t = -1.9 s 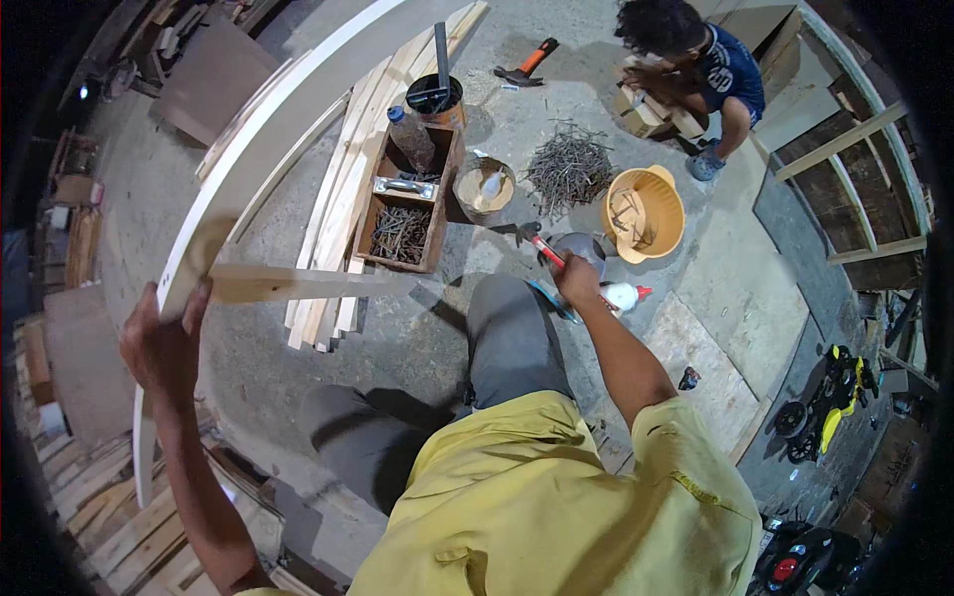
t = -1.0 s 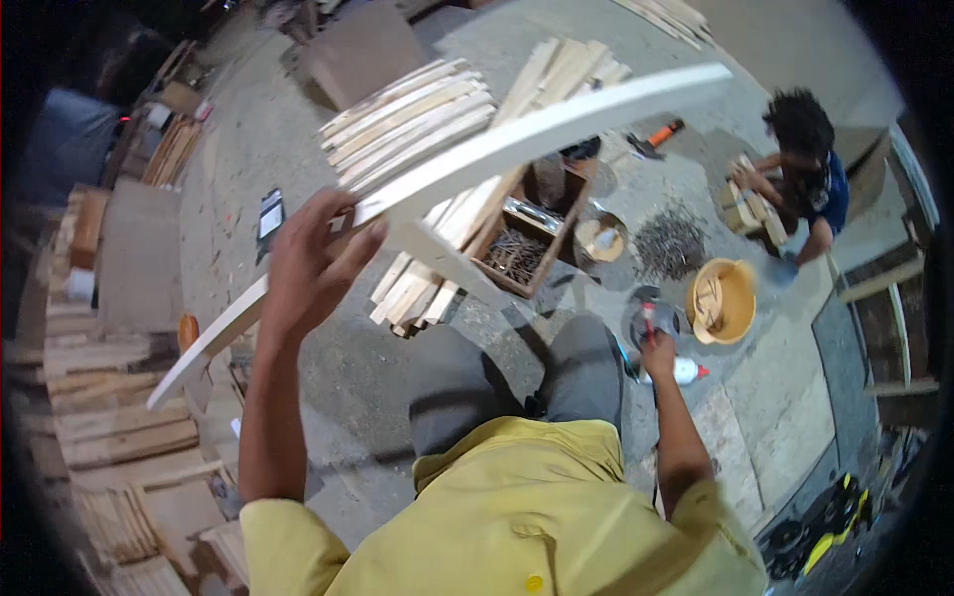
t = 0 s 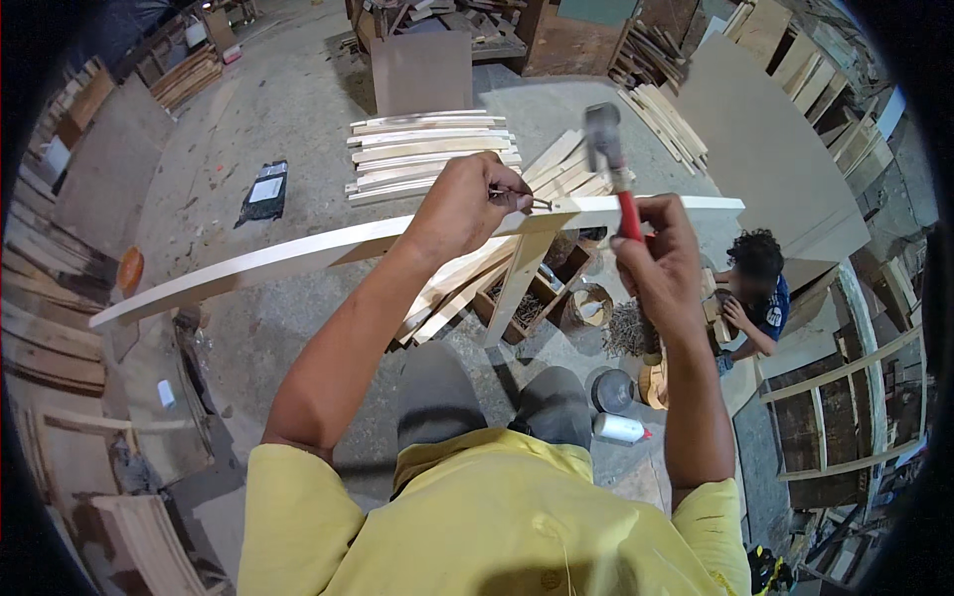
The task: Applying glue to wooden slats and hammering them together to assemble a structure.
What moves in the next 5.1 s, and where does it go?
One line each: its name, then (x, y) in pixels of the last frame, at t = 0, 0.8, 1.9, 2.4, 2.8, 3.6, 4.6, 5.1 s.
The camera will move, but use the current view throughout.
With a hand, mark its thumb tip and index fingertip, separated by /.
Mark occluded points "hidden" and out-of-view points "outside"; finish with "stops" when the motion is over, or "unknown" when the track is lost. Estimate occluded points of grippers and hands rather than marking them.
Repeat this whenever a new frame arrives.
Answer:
long wooden slat frame with crosspiece: (499, 223) (499, 223) (499, 223) (499, 223) (499, 223) (429, 225) (396, 249) (620, 33)
claw hammer with red handle: (626, 209) (654, 212) (704, 204) (708, 198) (855, 267) (624, 174) (629, 217) (746, 125)
left hand: (528, 205)/(523, 199) (519, 195)/(514, 190) (511, 189)/(499, 188) (520, 195)/(514, 192) (524, 206)/(518, 199) (514, 160)/(509, 158) (178, 295)/(207, 251) unknown
right hand: (616, 233)/(624, 207) (665, 237)/(657, 211) (708, 234)/(697, 209) (716, 237)/(708, 199) unknown

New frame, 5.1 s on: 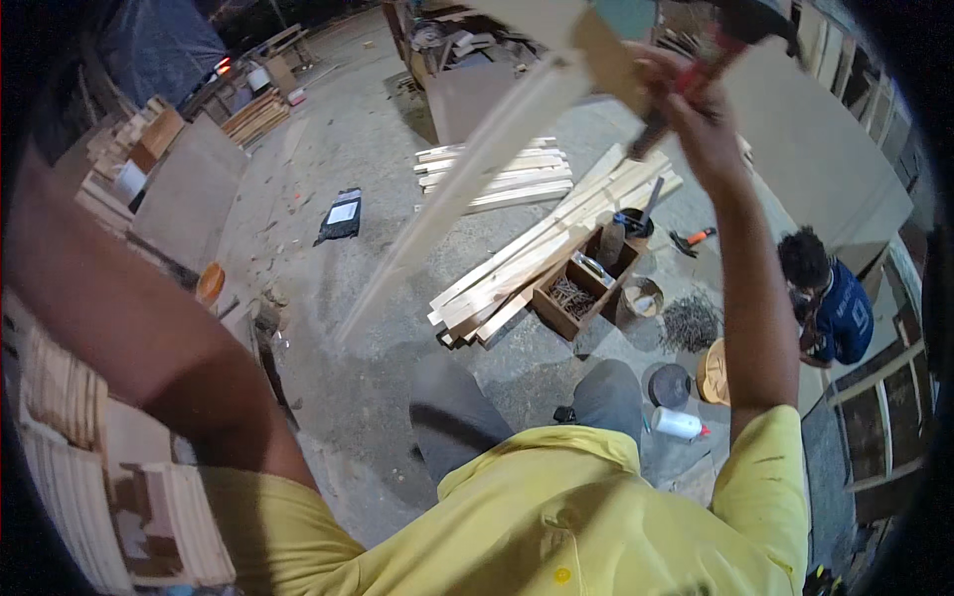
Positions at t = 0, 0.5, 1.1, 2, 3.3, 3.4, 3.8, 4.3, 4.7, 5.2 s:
long wooden slat frame with crosspiece: (537, 30) (187, 57) (397, 252) (457, 281) (478, 296) stops
claw hammer with red handle: (701, 74) (661, 262) (687, 388) (667, 379) (616, 311) (616, 311) (616, 311) hidden hidden hidden
right hand: (646, 79)/(622, 53) (641, 263)/(642, 274) (675, 397)/(681, 405) (661, 382)/(667, 379) (594, 350)/(588, 351) (573, 309)/(566, 310) (508, 193)/(507, 186) (499, 177)/(498, 168) (502, 183)/(500, 175) (498, 176)/(501, 171)

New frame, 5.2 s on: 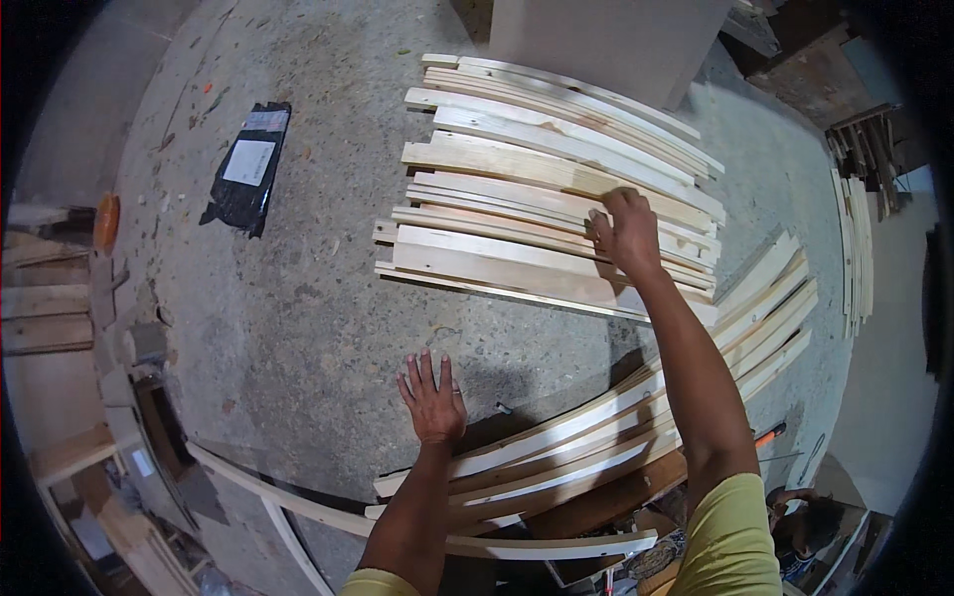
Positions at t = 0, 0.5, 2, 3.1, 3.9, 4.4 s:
short pale wooden slat: (562, 124) (562, 124) (541, 128) (439, 290) (440, 350) (440, 350)
short pale wooden slat: (574, 145) (574, 145) (574, 145) (574, 145) (574, 145) (579, 173)
short tan wooden slat: (559, 176) (555, 186) (540, 216) stops
right hand: (595, 214)/(606, 199) (591, 214)/(606, 187) (682, 175)/(692, 167) (594, 339)/(583, 344) (610, 177)/(627, 146) (607, 204)/(623, 188)

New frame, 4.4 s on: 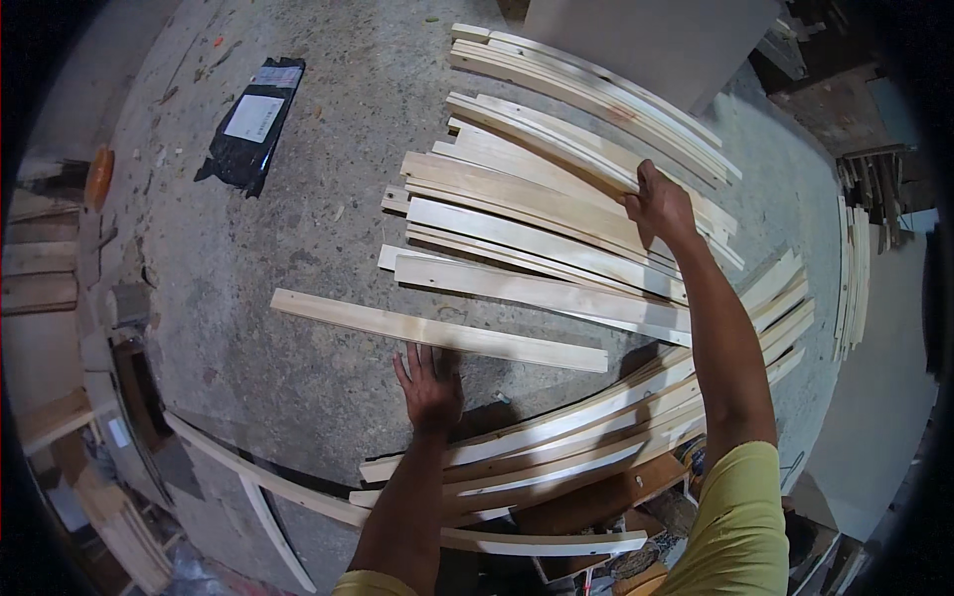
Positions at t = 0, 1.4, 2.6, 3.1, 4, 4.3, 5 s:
long wooden slat frame with crosspiece: (443, 538) (443, 538) (454, 535) (421, 558) (398, 534) stops
short pale wooden slat: (599, 164) outside outside outside outside outside outside
left hand: (453, 373)/(449, 343) (387, 440)/(378, 429) (577, 504)/(598, 487) (563, 543)/(579, 524) (571, 543)/(579, 529) (581, 548)/(594, 533) (586, 547)/(629, 542)
right hand: (625, 199)/(644, 184) outside outside outside outside outside outside

